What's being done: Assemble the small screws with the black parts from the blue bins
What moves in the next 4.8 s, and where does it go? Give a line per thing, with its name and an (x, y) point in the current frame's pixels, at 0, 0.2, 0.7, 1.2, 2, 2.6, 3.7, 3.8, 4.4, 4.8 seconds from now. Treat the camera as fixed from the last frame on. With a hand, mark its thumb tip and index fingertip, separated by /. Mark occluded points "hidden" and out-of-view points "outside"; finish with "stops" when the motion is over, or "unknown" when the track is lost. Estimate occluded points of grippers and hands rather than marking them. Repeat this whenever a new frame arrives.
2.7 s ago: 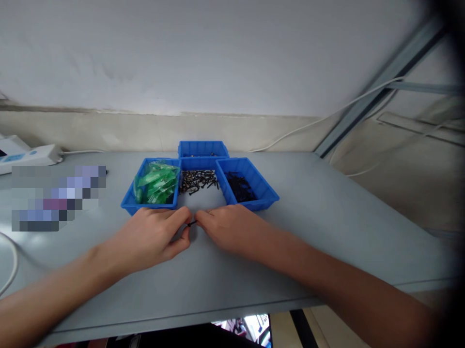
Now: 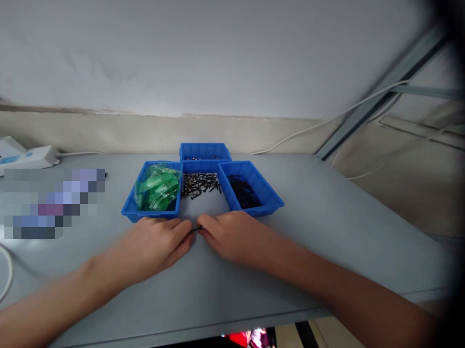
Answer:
left hand: (190, 238)/(180, 243) (191, 237)/(182, 243) (190, 230)/(182, 234) (187, 230)/(180, 233) (189, 230)/(181, 235) (191, 237)/(185, 240) stops
right hand: (208, 231)/(207, 232) (209, 229)/(207, 228) (211, 225)/(207, 222) (203, 229)/(206, 222) (206, 226)/(208, 223) (197, 238)/(205, 230) (208, 230)/(209, 229) (207, 232)/(208, 228) (203, 242)/(202, 238) (206, 234)/(205, 237)

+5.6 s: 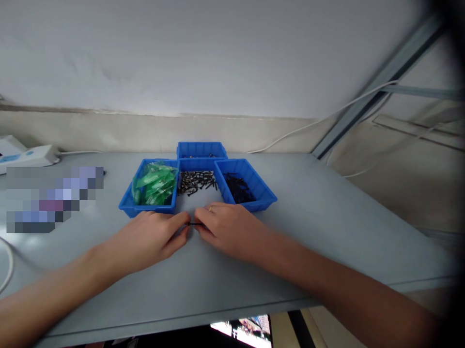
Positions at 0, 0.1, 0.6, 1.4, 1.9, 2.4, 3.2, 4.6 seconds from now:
right hand: (203, 224)/(205, 227) (204, 224)/(205, 228) (202, 224)/(203, 227) (198, 230)/(203, 227) (201, 227)/(202, 230) (201, 227)/(202, 232) (202, 225)/(205, 229) (220, 185)/(228, 182)

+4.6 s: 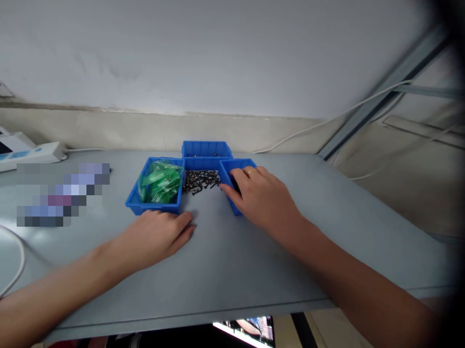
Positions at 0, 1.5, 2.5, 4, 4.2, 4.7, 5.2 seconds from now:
left hand: (192, 228)/(184, 229) (195, 244)/(186, 252) (193, 268)/(163, 281) (194, 228)/(192, 228) (192, 226)/(188, 229) stops
right hand: (226, 185)/(234, 182) (201, 227)/(199, 225) (206, 225)/(203, 229) (205, 224)/(190, 218) (205, 223)/(198, 224) (202, 221)/(202, 226) (203, 220)/(202, 226)

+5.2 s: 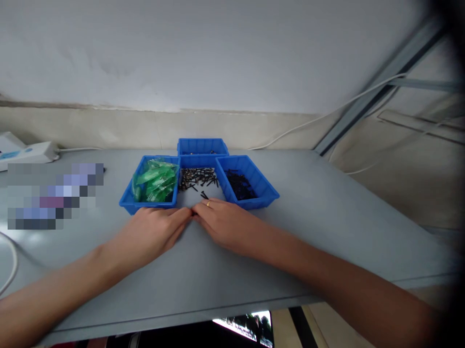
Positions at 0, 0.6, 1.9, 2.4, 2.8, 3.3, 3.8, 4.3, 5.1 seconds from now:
right hand: (200, 218)/(198, 224) (199, 216)/(199, 223) (196, 210)/(192, 215) (195, 206)/(195, 219) (193, 212)/(192, 216) (197, 207)/(195, 223) (194, 218)/(194, 216) (196, 216)/(195, 218) (197, 215)/(194, 221)

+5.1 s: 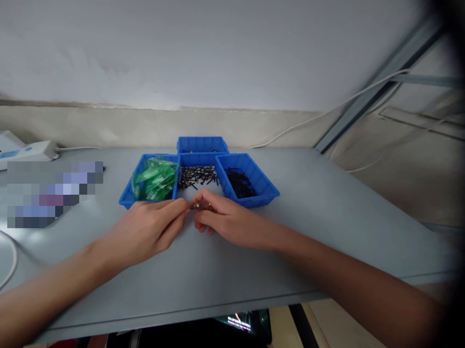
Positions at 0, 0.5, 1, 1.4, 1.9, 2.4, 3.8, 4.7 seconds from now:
right hand: (196, 212)/(194, 219) (195, 214)/(192, 212) (199, 213)/(195, 220) (197, 212)/(190, 211) (194, 213)/(191, 209) (192, 216)/(191, 214) (193, 214)/(187, 214) (198, 212)/(188, 220)

